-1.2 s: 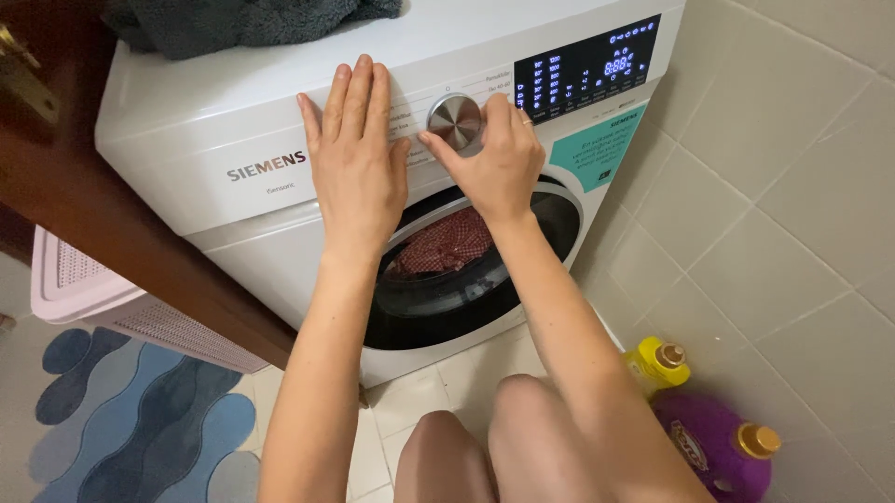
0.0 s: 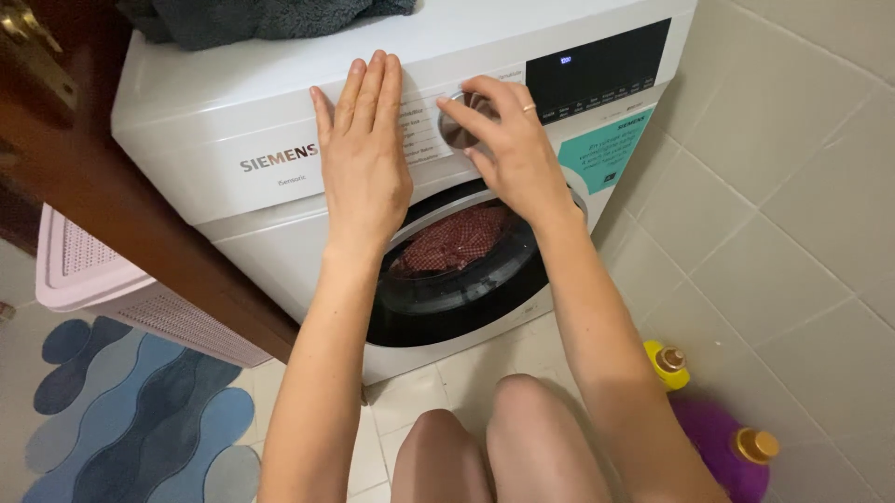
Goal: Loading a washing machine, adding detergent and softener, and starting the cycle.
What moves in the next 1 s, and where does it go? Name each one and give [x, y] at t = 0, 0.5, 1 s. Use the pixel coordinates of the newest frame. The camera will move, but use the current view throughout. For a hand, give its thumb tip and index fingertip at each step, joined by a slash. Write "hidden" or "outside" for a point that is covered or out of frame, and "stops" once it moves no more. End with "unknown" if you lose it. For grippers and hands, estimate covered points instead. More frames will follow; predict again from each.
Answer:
right hand: [467, 160]/[439, 102] [444, 152]/[456, 85] [438, 139]/[467, 82]

